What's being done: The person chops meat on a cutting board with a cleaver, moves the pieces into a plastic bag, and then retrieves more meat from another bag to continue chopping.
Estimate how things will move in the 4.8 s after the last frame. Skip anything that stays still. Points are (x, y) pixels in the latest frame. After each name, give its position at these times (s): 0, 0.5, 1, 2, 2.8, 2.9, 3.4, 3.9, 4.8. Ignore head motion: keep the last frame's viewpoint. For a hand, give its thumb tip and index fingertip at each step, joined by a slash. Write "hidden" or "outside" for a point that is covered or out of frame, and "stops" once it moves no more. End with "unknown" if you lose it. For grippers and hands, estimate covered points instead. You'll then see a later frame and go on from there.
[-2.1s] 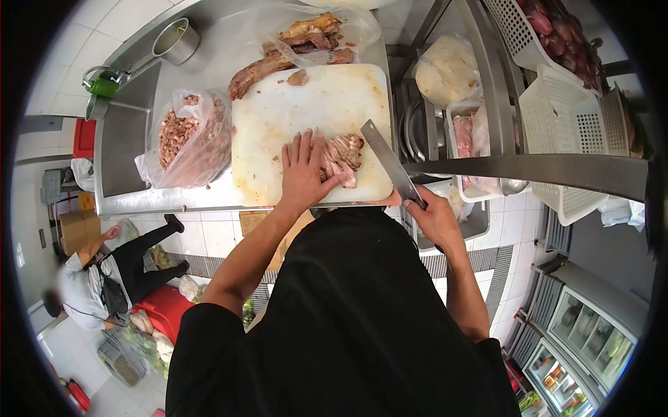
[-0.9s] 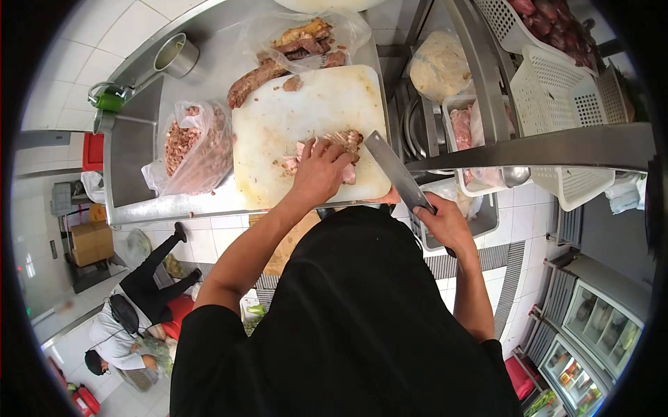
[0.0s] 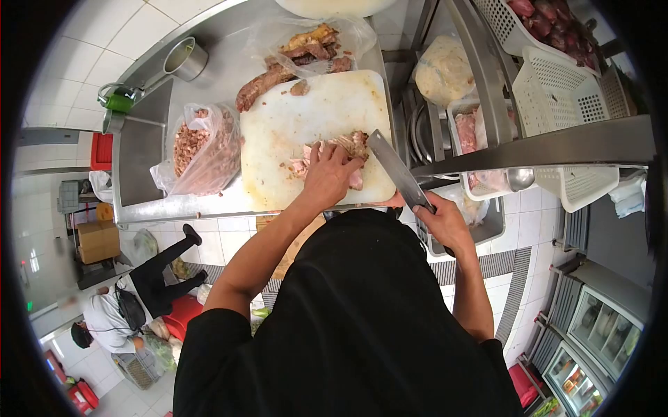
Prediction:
steel cleaver: (399, 172) (400, 171) (396, 186) (384, 189) (378, 176) (383, 160) (389, 155) (375, 152) (368, 146)
left hand: (345, 169)/(359, 159) (348, 169)/(355, 161) (321, 139)/(328, 134) (326, 156)/(325, 126) (354, 166)/(336, 131) (355, 161)/(345, 129) (355, 153)/(348, 126) (350, 173)/(321, 137) (346, 152)/(348, 138)
right hand: (416, 207)/(417, 197) (418, 205)/(417, 195) (415, 216)/(415, 211) (408, 223)/(407, 211) (387, 195)/(388, 176) (395, 190)/(396, 172) (399, 184)/(400, 169) (391, 184)/(395, 164) (390, 175)/(400, 169)

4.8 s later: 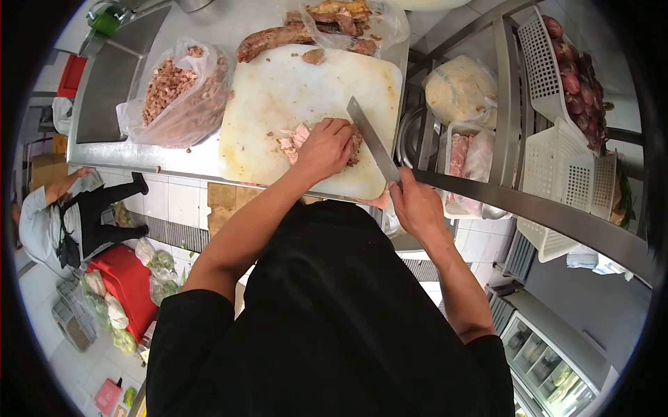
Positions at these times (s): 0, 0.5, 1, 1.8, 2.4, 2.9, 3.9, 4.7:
steel cleaver: (377, 145) (362, 130) (373, 145) (348, 116) (364, 85) (351, 103) (355, 142) (326, 105)
left hand: (349, 142)/(355, 128) (353, 139)/(352, 129) (347, 141)/(349, 130) (351, 141)/(348, 134) (348, 138)/(346, 129) (347, 137)/(346, 128) (344, 141)/(342, 130) (335, 140)/(336, 130)
right hand: (392, 181)/(401, 177) (377, 165)/(384, 164) (391, 177)/(398, 173) (367, 150)/(376, 152) (379, 125)/(386, 122) (372, 134)/(380, 134) (376, 175)/(382, 174) (353, 140)/(359, 139)

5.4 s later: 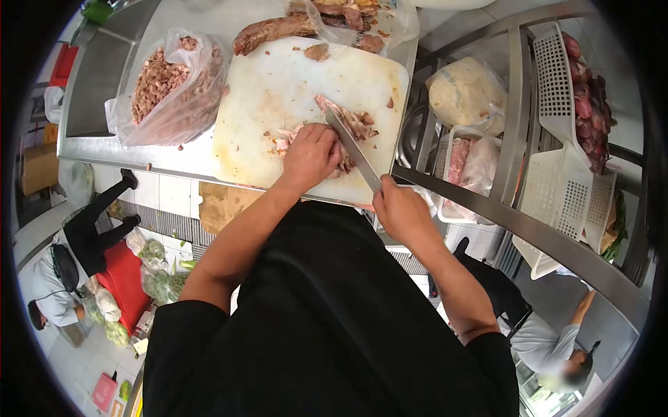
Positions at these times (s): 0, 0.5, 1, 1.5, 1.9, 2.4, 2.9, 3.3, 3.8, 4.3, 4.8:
steel cleaver: (356, 154) (353, 153) (344, 143) (344, 141) (327, 123) (324, 125) (326, 139) (314, 125) (312, 134) (315, 146) (321, 164)
left hand: (335, 142)/(333, 135) (328, 145)/(329, 135) (330, 145)/(329, 137) (323, 148)/(324, 138) (324, 146)/(326, 137) (323, 151)/(323, 143) (317, 154)/(315, 143) (316, 155)/(315, 145) (312, 156)/(312, 148) (305, 156)/(303, 146) (299, 159)/(299, 150)
right hand: (373, 185)/(380, 182) (375, 187)/(383, 184) (368, 177)/(374, 173) (368, 177)/(374, 173) (351, 153)/(358, 149) (349, 161)/(358, 155) (350, 175)/(358, 167) (339, 158)/(346, 152) (338, 169)/(345, 164) (342, 178)/(350, 175) (349, 196)/(355, 190)

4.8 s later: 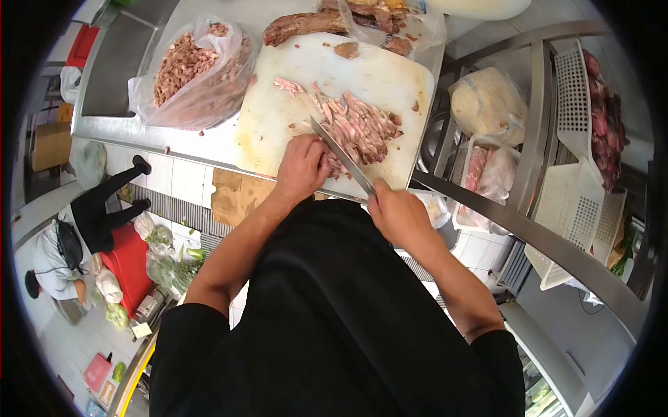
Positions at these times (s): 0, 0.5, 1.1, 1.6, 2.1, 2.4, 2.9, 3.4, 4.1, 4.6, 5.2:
steel cleaver: (345, 161) (344, 166) (323, 144) (338, 138) (309, 130) (309, 136) (298, 134) (337, 158) (316, 152) (310, 147) (330, 145)
left hand: (323, 154)/(324, 145) (320, 158)/(320, 146) (320, 158)/(321, 146) (319, 161)/(319, 148) (313, 158)/(312, 149) (315, 159)/(314, 151) (311, 162)/(310, 151) (307, 166)/(306, 156) (309, 167)/(308, 158) (309, 166)/(309, 159) (315, 174)/(315, 162)
right hand: (372, 194)/(378, 189) (368, 195)/(374, 192) (351, 177)/(358, 172) (364, 173)/(373, 167) (341, 160)/(347, 159) (336, 168)/(345, 164) (330, 163)/(336, 158) (362, 189)/(372, 185) (348, 182)/(352, 173) (346, 178)/(352, 175) (357, 176)/(365, 170)

